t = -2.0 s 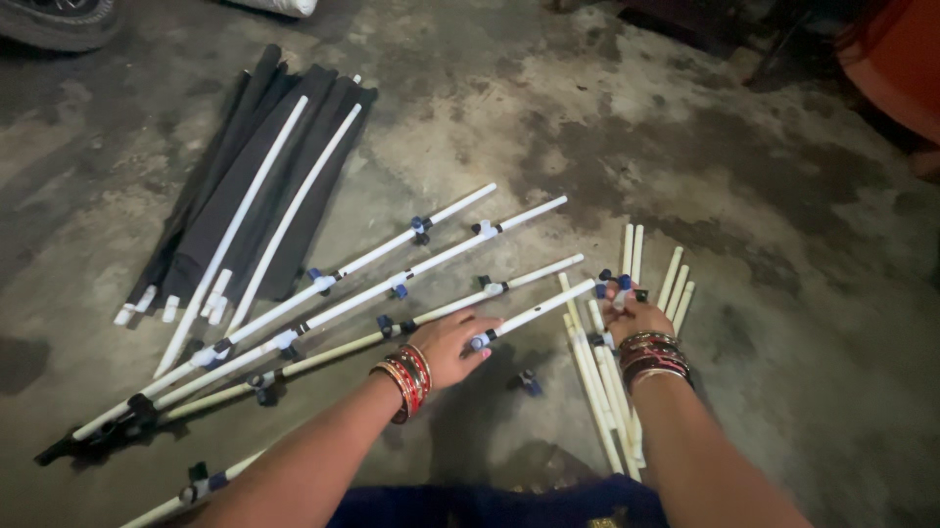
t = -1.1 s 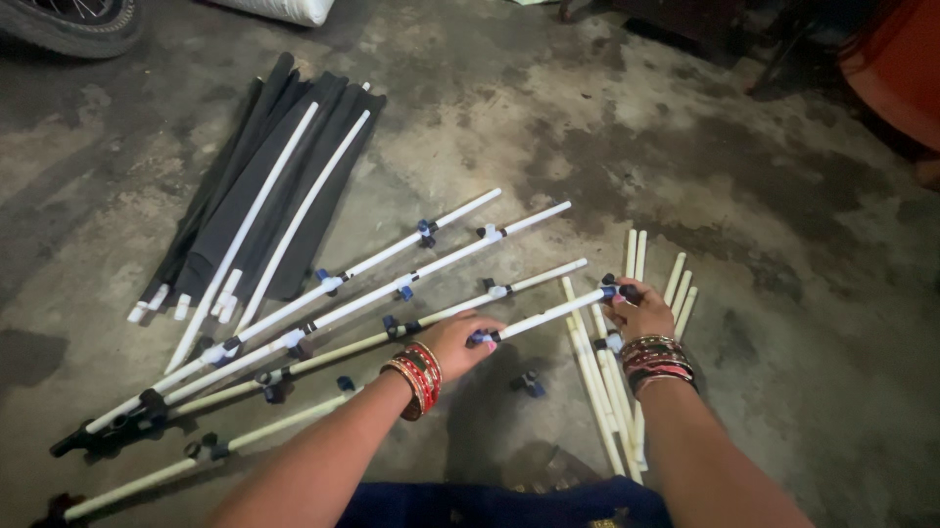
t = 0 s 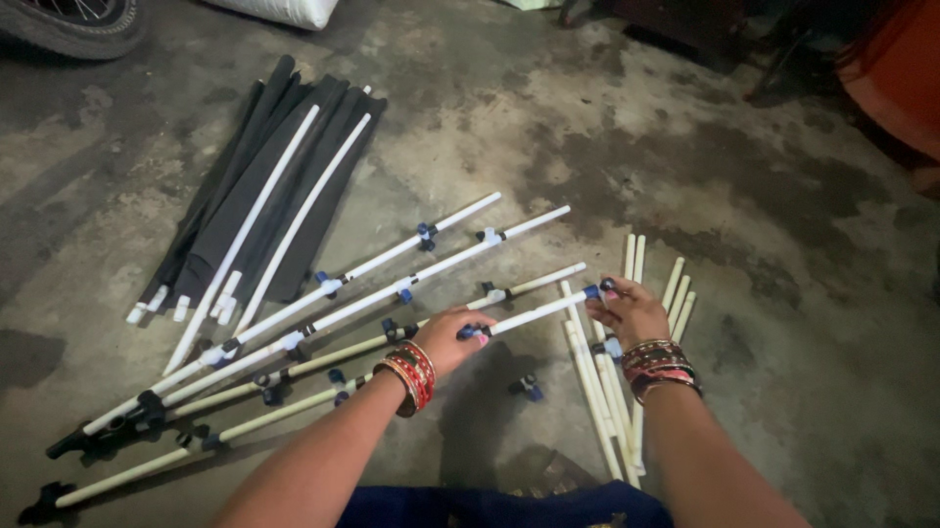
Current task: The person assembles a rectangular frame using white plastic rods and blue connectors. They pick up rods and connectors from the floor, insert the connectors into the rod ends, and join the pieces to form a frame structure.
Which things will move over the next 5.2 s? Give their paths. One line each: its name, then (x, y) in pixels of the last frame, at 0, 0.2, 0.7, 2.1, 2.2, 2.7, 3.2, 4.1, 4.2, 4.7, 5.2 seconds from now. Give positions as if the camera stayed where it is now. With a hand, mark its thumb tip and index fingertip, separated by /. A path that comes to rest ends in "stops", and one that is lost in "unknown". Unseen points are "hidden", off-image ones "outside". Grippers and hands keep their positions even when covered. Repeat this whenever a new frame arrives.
blue and white connector: (596, 292) (619, 286) (619, 294) (612, 295) stops
right hand: (610, 295)/(606, 282) (621, 296)/(624, 287) (626, 301)/(626, 273) (629, 304)/(625, 298) (632, 310)/(629, 299) (625, 307)/(625, 292) (614, 295)/(615, 295) (609, 313)/(626, 288) (606, 313)/(623, 288) (602, 319)/(614, 288) (617, 312)/(614, 287)

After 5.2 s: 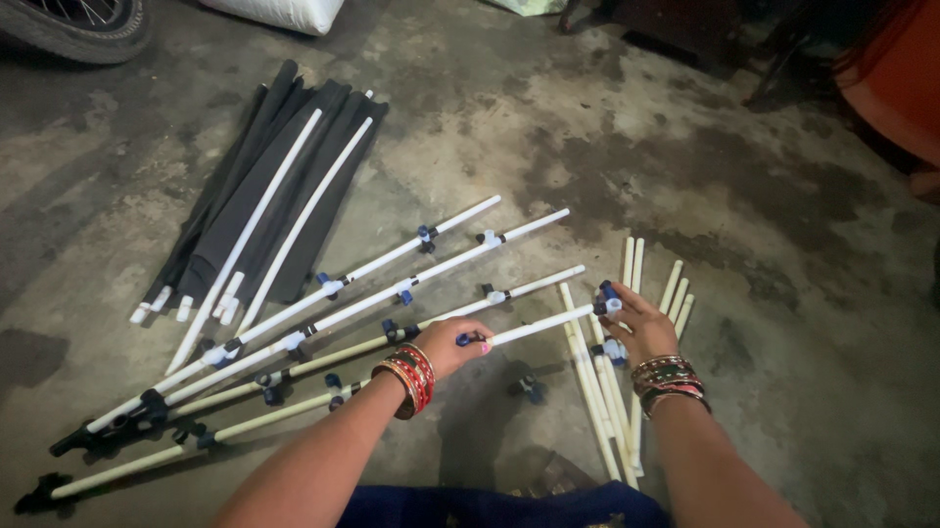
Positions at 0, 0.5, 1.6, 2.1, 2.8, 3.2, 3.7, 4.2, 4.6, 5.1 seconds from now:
long white rod with connectors: (326, 397) (326, 397) (332, 395) (335, 394) (331, 391) (328, 392) (335, 393) (334, 402) (333, 410) (298, 417)
blue and white connector: (608, 305) (610, 304) (616, 307) (617, 306) (612, 308) (604, 307) (609, 300) (612, 299) (606, 300) (544, 342)
left hand: (488, 348)/(490, 338) (489, 350)/(491, 340) (495, 354)/(496, 344) (496, 353)/(498, 342) (492, 350)/(494, 340) (493, 350)/(493, 341) (500, 346)/(500, 337) (503, 350)/(503, 350) (500, 353)/(499, 352) (453, 357)/(452, 353)
right hand: (615, 315)/(613, 290) (613, 309)/(612, 288) (620, 318)/(622, 292) (625, 313)/(630, 289) (604, 323)/(615, 298) (592, 324)/(605, 296) (595, 301)/(609, 287) (601, 303)/(591, 294) (593, 305)/(587, 294) (593, 344)/(597, 327)

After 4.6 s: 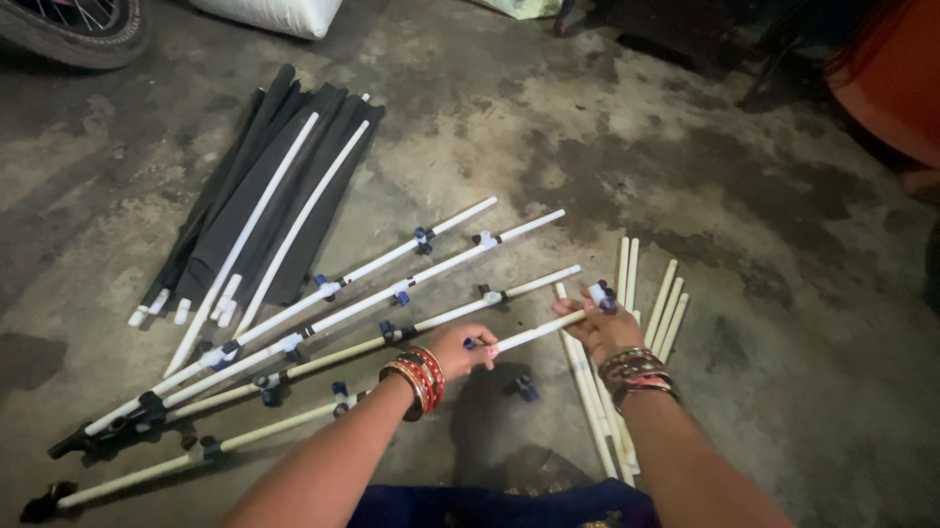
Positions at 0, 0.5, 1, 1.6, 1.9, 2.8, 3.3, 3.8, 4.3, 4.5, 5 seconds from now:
long white rod with connectors: (326, 409) (291, 417) stops
short white rod: (543, 280) (543, 280) (545, 284) (545, 291) (550, 284) (570, 277) (575, 284) (579, 279) (574, 296) (575, 298) (573, 304)
blue and white connector: (601, 298) (538, 341) stops
blue and white connector: (600, 286) (600, 286) (600, 286) (589, 286) (598, 288) (638, 277) (653, 288) (639, 298) (640, 291) stops
left hand: (495, 352)/(495, 350) (448, 355)/(448, 352) (449, 334)/(451, 307) (453, 327)/(466, 313) (458, 328)/(468, 304) (471, 316)/(482, 300) (472, 323)/(485, 305) (483, 318)/(477, 273) (482, 324)/(503, 294) (483, 327)/(502, 300) (480, 331)/(501, 309)
right hand: (589, 303)/(583, 292) (590, 341)/(593, 325) (610, 336)/(621, 318) (598, 315)/(606, 288) (601, 315)/(613, 303) (659, 288)/(645, 285) (655, 292)/(663, 284) (644, 293)/(645, 283) (652, 286)/(647, 286) stops

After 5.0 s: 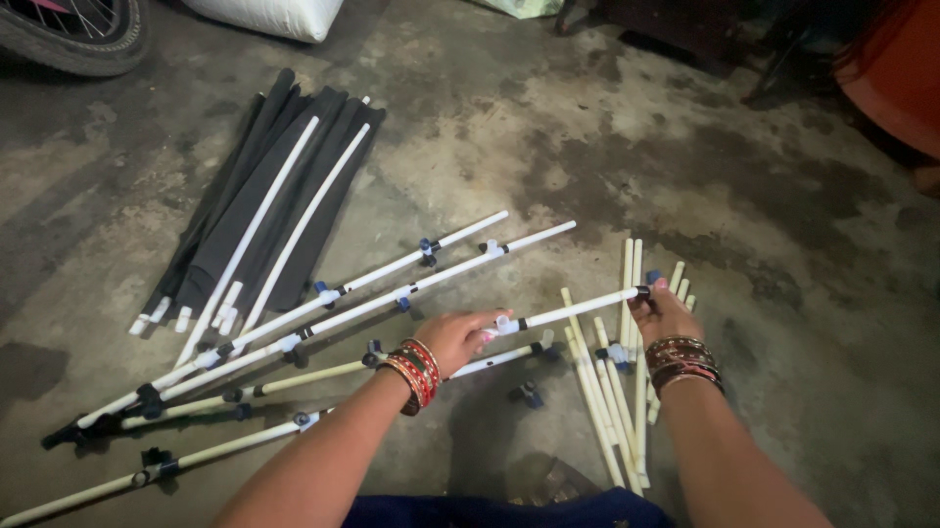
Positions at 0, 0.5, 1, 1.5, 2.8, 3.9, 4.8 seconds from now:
long white rod with connectors: (360, 365) (355, 365) (351, 362) (352, 369) (326, 375) (344, 376) (343, 378)
short white rod: (582, 308) (567, 317) (565, 306) (564, 316) (620, 346) (566, 329) (566, 326)
blue and white connector: (649, 287) (627, 294) (626, 284) (621, 295) (665, 298) (633, 310) (636, 308)
left hand: (489, 336)/(510, 313) (481, 339)/(501, 323) (480, 331)/(501, 315) (481, 339)/(503, 323) (455, 345)/(476, 329) (494, 354)/(503, 331) (493, 353)/(504, 328)
right hand: (661, 285)/(652, 287) (634, 295)/(630, 293) (637, 288)/(628, 278) (627, 293)/(625, 304) (684, 291)/(679, 280) (648, 308)/(646, 300) (650, 307)/(648, 298)

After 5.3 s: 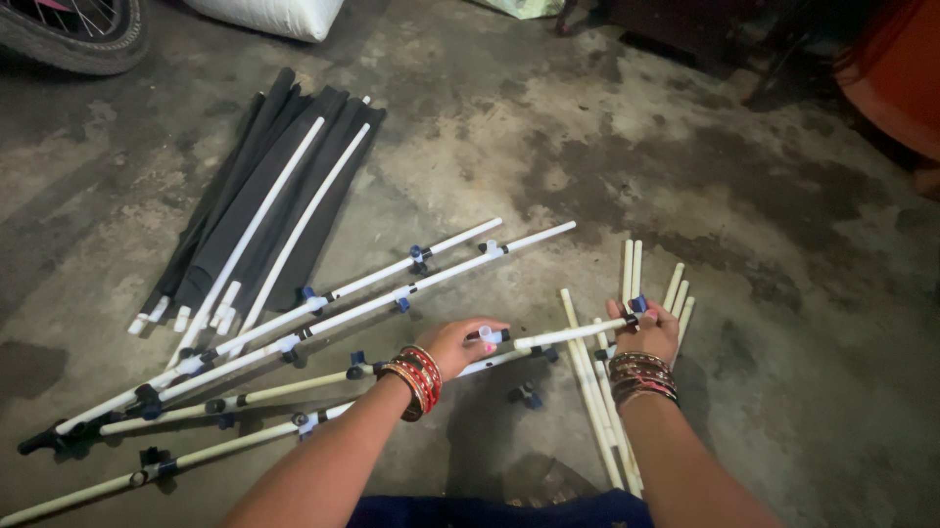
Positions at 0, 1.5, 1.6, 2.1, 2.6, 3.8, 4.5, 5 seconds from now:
long white rod with connectors: (344, 375) (345, 368) (339, 368) (348, 377) (343, 374) (316, 367) stops
long white rod with connectors: (352, 312) (352, 312) (352, 312) (352, 312) (352, 312) (348, 327) (356, 324) (360, 333)
short white rod: (570, 333) (553, 310) (546, 310) (551, 325) (542, 321) (506, 319) stops
blue and white connector: (634, 312) (616, 285) (605, 287) (617, 299) (606, 299) (559, 300) stops
blue and white connector: hidden hidden hidden hidden hidden (629, 345) (658, 290) (662, 287)
left hand: (493, 349)/(504, 326) (489, 340)/(495, 321) (486, 337)/(488, 319) (498, 348)/(499, 332) (490, 347)/(488, 329) (423, 317)/(431, 290) (434, 304)/(437, 294) (443, 318)/(444, 309)
right hand: (649, 310)/(649, 302) (614, 285)/(614, 276) (615, 285)/(614, 276) (582, 305)/(578, 301) (581, 303)/(568, 310) (630, 355)/(634, 340) (662, 300)/(661, 296) (662, 294)/(670, 284)

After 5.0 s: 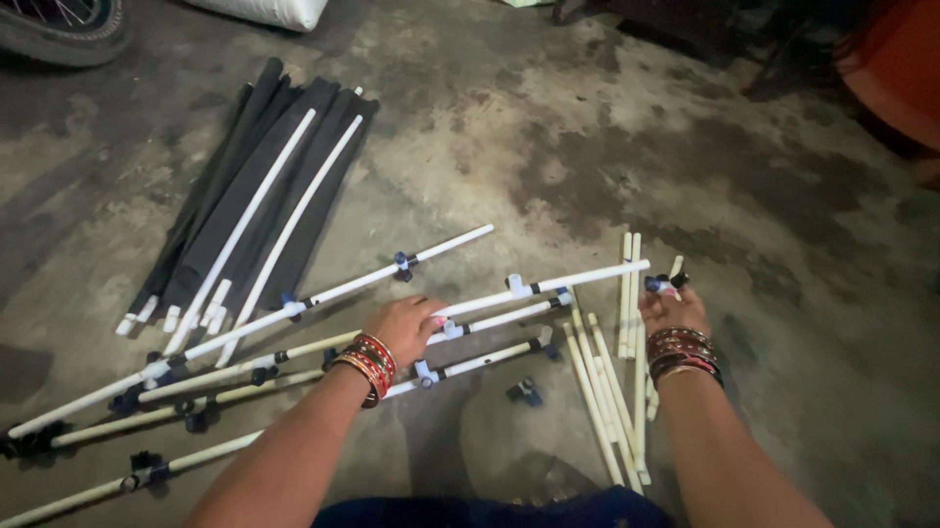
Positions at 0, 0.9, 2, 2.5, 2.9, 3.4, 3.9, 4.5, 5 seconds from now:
long white rod with connectors: (358, 336) (361, 341) (361, 333) (332, 340) (312, 348) stops
long white rod with connectors: (266, 320) (266, 320) (266, 320) (266, 320) (265, 316) (270, 320) (274, 324) (269, 366) (274, 373)
blue and white connector: (665, 283) (665, 273) (637, 254) (572, 260) (572, 262) (572, 262) (572, 262) (572, 262) hidden
blue and white connector: (526, 392) (526, 392) (526, 392) (526, 392) (532, 409) (570, 302) (595, 272) (583, 264) (577, 266)
left hand: (443, 318)/(444, 308) (436, 327)/(444, 315) (437, 316)/(441, 303) (407, 318)/(412, 309) (391, 285)/(397, 262) (394, 294)/(405, 258) (433, 298)/(430, 280) (445, 307)/(441, 292) (438, 303)/(436, 291)
right hand: (665, 291)/(673, 280) (667, 290)/(675, 272) (632, 281)/(650, 253) (620, 324)/(618, 323) (512, 402)/(547, 412) (582, 307)/(578, 310) (604, 281)/(603, 269) (592, 275)/(590, 256) (585, 275)/(586, 259)

